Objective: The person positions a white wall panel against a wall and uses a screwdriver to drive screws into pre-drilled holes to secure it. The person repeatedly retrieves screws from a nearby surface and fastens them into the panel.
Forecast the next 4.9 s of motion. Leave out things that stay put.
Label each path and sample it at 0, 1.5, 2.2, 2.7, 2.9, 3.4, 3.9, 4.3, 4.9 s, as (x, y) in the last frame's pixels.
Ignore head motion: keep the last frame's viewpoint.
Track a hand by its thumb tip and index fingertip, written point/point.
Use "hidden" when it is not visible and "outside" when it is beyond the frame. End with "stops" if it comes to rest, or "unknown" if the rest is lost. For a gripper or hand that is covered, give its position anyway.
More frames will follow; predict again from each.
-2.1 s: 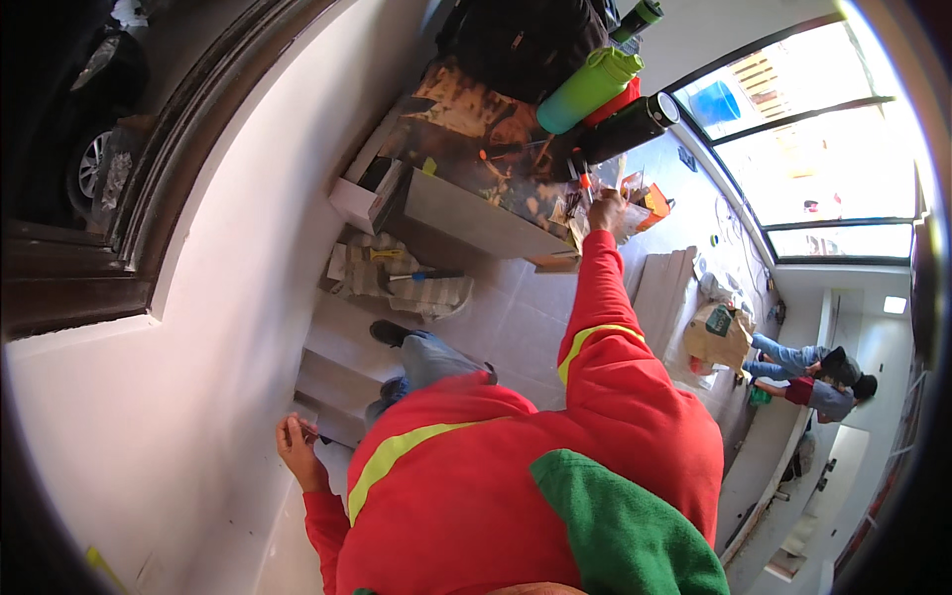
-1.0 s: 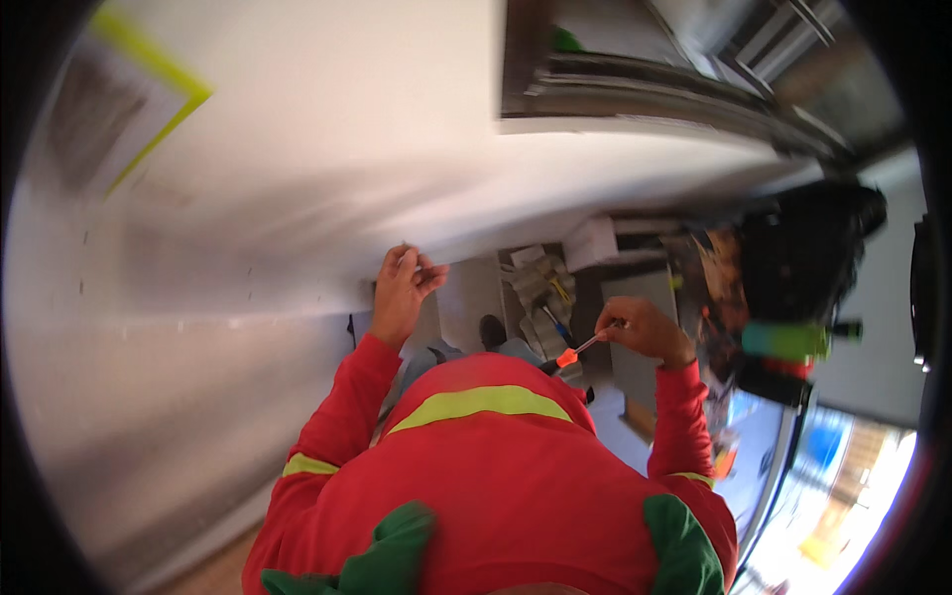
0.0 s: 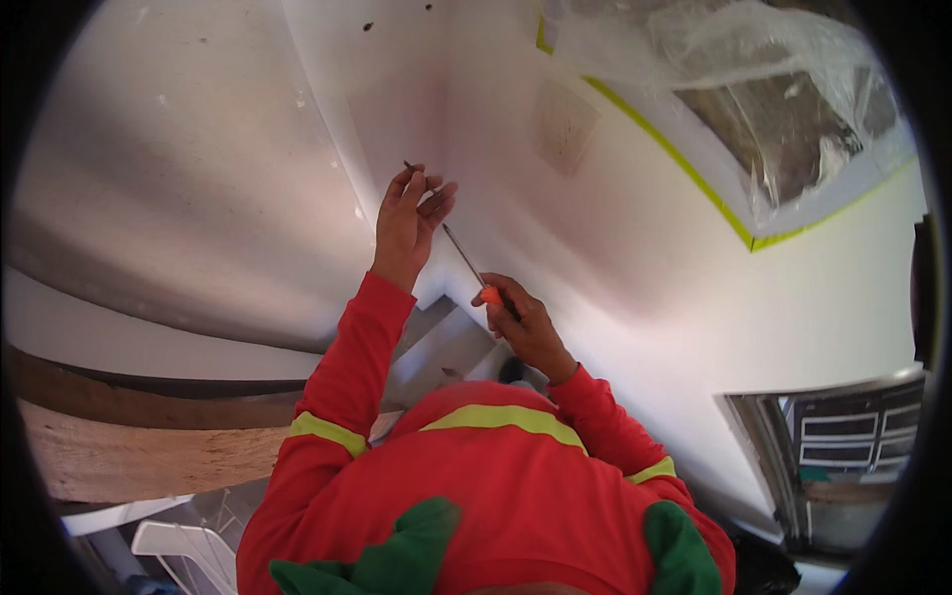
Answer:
orange and black screwdriver: (488, 293) (517, 188) (516, 90) (511, 62) (513, 63) (518, 67) (519, 71) (515, 67) (520, 58)
long black screw: (412, 168) (446, 87) (443, 20) stops
left hand: (415, 176)/(420, 172) (451, 102)/(461, 103) (453, 28)/(468, 29) (448, 22)/(464, 21) (448, 19)/(465, 18) (449, 19)/(465, 19) (467, 26)/(479, 27) (463, 28)/(476, 26) (469, 29)/(486, 28)
right hand: (492, 305)/(485, 278) (517, 196)/(518, 179) (518, 102)/(524, 88) (527, 68)/(528, 61) (529, 66)/(526, 59) (528, 67)/(521, 62) (529, 91)/(533, 78) (529, 87)/(535, 61) (539, 90)/(543, 56)

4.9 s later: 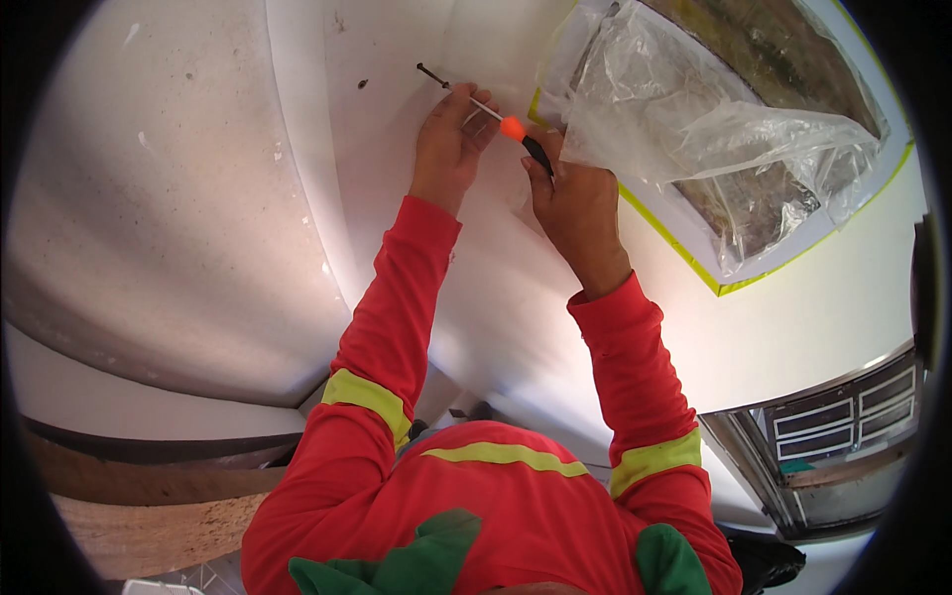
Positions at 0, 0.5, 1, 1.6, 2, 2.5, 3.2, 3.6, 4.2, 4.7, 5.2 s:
orange and black screwdriver: (510, 126) (505, 131) (506, 131) (510, 132) (508, 137) (507, 133) (501, 134) (497, 133) (510, 137) (513, 138) (550, 247)
left hand: (455, 89)/(469, 87) (463, 91)/(475, 90) (460, 93)/(473, 93) (465, 96)/(476, 95) (468, 98)/(479, 96) (465, 97)/(479, 94) (456, 96)/(472, 86) (450, 95)/(467, 86) (461, 96)/(475, 94) (433, 73)/(445, 81) (419, 73)/(432, 76)
right hand: (527, 158)/(532, 125) (526, 162)/(527, 138) (524, 167)/(529, 138) (527, 166)/(535, 138) (527, 174)/(533, 148) (521, 172)/(531, 139) (516, 168)/(519, 138) (518, 164)/(523, 134) (522, 166)/(532, 137) (532, 182)/(531, 146) (564, 280)/(570, 243)

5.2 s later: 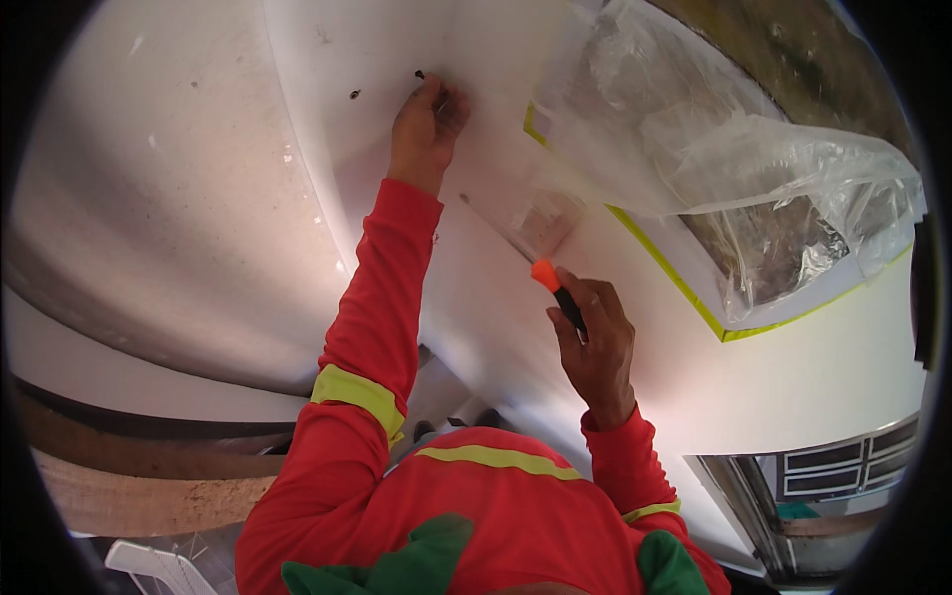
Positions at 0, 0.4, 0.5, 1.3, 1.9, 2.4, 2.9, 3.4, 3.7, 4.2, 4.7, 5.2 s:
orange and black screwdriver: (543, 272) (555, 306) (557, 310) (548, 317) (546, 246) (512, 158) (512, 155) (503, 144) stops
left hand: (426, 80)/(439, 83) (419, 81)/(433, 84) (419, 83)/(433, 85) (439, 85)/(449, 86) (434, 80)/(445, 85) (430, 77)/(441, 81) (437, 72)/(443, 80) (438, 72)/(444, 81) (468, 88)/(478, 94) (467, 98)/(485, 102) (468, 104)/(487, 106) (460, 102)/(481, 103)
right hand: (556, 308)/(563, 270) (567, 338)/(573, 305) (568, 340)/(575, 307) (564, 342)/(563, 314) (559, 285)/(566, 247) (527, 193)/(530, 169) (528, 191)/(531, 165) (521, 181)/(521, 150) (525, 164)/(527, 140) (522, 178)/(534, 143) (519, 188)/(530, 152) (521, 180)/(527, 155)

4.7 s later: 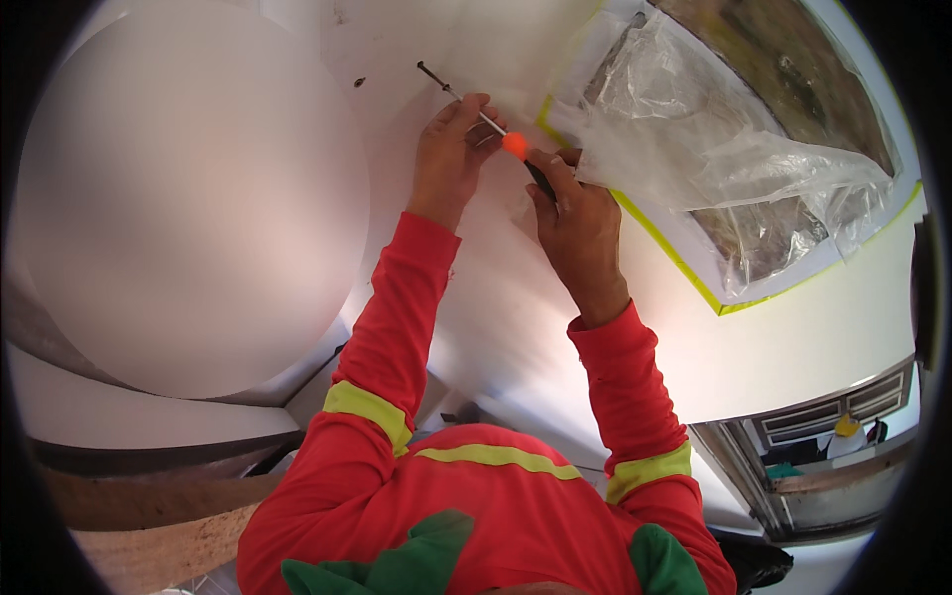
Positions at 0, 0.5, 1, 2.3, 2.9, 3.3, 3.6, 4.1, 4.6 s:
orange and black screwdriver: (513, 143) (513, 138) (511, 142) (513, 145) (516, 145) (513, 142) (509, 148) (533, 151) (535, 257)
long black screw: (433, 76) (432, 77) (430, 77) (433, 76) (436, 75) (433, 75) (429, 75) (433, 74) (421, 118)
left hand: (470, 98)/(487, 99) (462, 95)/(480, 96) (460, 98)/(476, 96) (465, 100)/(478, 101) (467, 102)/(482, 98) (461, 98)/(479, 93) (454, 95)/(473, 95) (449, 81)/(469, 87) (434, 126)/(451, 126)
right hand: (530, 182)/(541, 147) (534, 174)/(538, 149) (530, 182)/(535, 149) (534, 182)/(540, 145) (537, 181)/(550, 144) (532, 173)/(535, 141) (521, 178)/(526, 147) (546, 185)/(547, 165) (546, 288)/(550, 256)

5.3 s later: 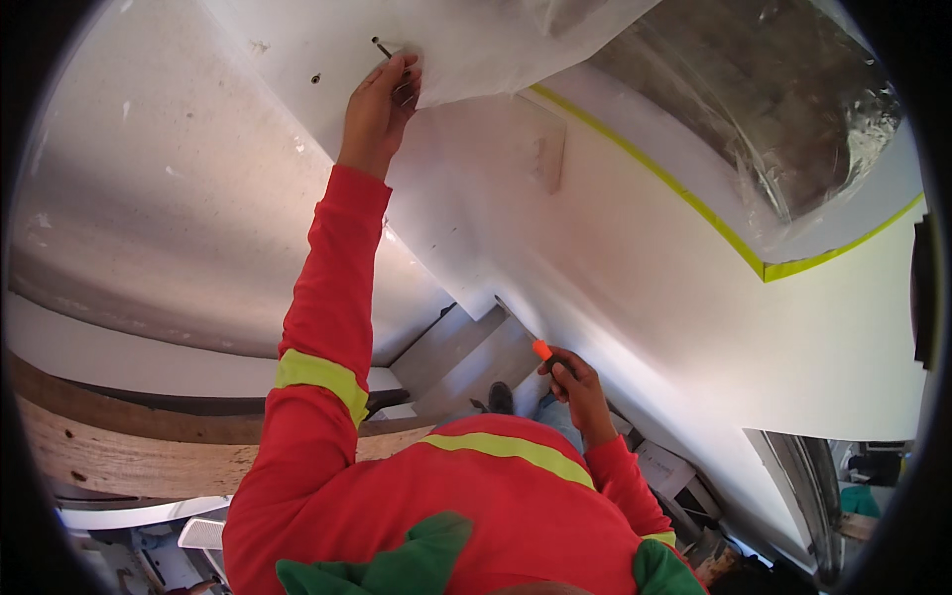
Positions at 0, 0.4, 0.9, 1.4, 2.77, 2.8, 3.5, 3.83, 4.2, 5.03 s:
orange and black screwdriver: (541, 350) (532, 353) (523, 341) (509, 327) (550, 376) (550, 375) (553, 363) (553, 363) (546, 362) (544, 355)
long black screw: (384, 51) (386, 43) (385, 44) hidden (372, 43) stops
left hand: (393, 60)/(412, 58) (392, 41)/(409, 43) (399, 46)/(408, 49) (399, 48)/(415, 52) (374, 47)/(391, 46) (375, 49)/(392, 48) (348, 28)/(358, 22) (373, 45)/(382, 43) (371, 48)/(379, 49) (365, 49)/(382, 49)
right hand: (555, 366)/(549, 349) (546, 372)/(541, 353) (536, 358)/(529, 341) (525, 346)/(517, 328) (563, 390)/(555, 374) (563, 390)/(555, 373) (563, 380)/(556, 362) (566, 379)/(558, 362) (559, 377)/(550, 360) (559, 371)/(550, 353)

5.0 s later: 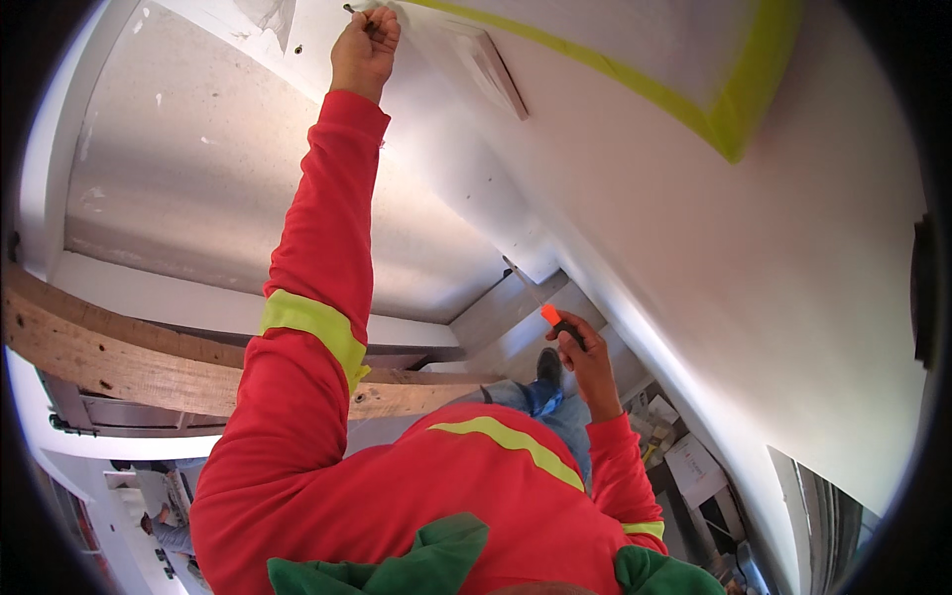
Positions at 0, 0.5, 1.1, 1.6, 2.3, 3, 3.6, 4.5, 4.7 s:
orange and black screwdriver: (549, 314) (502, 263) (443, 136) (397, 48) (385, 30) (362, 35) (373, 23) (396, 34) (390, 28)
left hand: (354, 17)/(368, 14) (366, 9)/(379, 7) (354, 13)/outside (365, 2)/(383, 0) stops
right hand: (562, 333)/(557, 313) (518, 290)/(515, 261) (449, 172)/(460, 133) (409, 75)/(410, 42) (389, 37)/(403, 30) (380, 54)/(378, 17) (380, 37)/(400, 17) (405, 53)/(429, 35) (403, 48)/(420, 34)

